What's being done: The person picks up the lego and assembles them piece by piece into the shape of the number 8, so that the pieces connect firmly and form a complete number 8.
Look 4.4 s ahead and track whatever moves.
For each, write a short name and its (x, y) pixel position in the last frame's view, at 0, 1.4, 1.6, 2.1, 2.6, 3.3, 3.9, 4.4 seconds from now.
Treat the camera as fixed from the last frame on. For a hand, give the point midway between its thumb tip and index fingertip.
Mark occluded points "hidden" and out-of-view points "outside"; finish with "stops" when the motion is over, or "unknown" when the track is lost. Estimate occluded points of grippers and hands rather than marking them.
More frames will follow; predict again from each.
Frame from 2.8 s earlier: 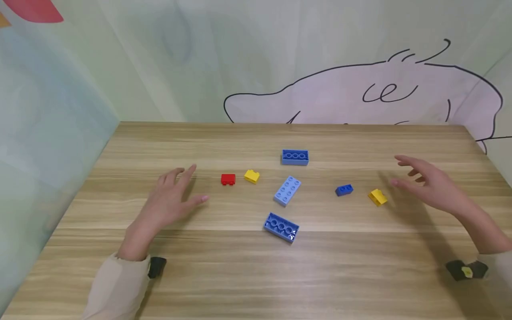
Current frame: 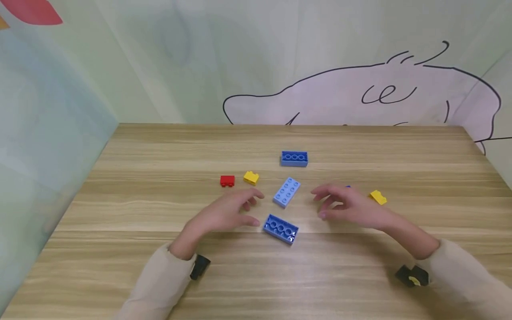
left hand: (252, 210) (261, 220) (260, 220) (261, 222) (261, 222) (262, 219) stops
right hand: (306, 204) (287, 222) (287, 224) (285, 228) (287, 227) (288, 225) stops

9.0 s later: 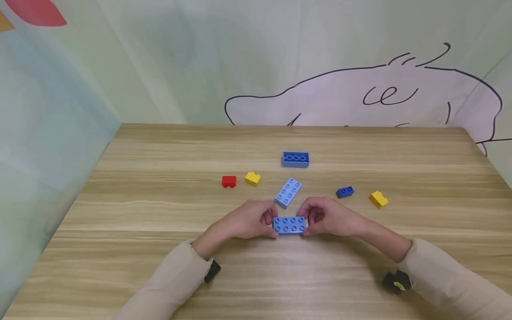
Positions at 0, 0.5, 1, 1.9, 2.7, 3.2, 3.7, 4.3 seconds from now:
left hand: (268, 226) (266, 223) (261, 215) (241, 194) (221, 178) (215, 178) stops

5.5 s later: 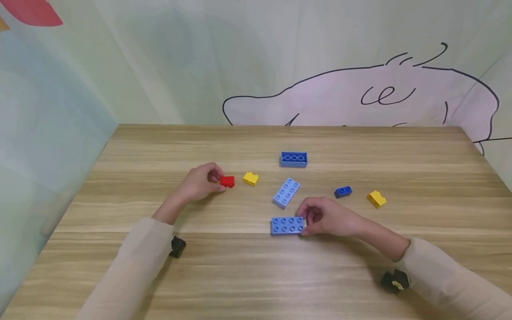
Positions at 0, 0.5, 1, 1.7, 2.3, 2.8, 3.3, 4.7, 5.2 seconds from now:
small red lego brick: (227, 181) (227, 180) (225, 178) (227, 180) (235, 186) (240, 190) (245, 193) (266, 210) (272, 218)
left hand: (215, 182) (215, 180) (214, 177) (216, 178) (225, 185) (233, 191) (239, 195) (259, 211) (265, 220)

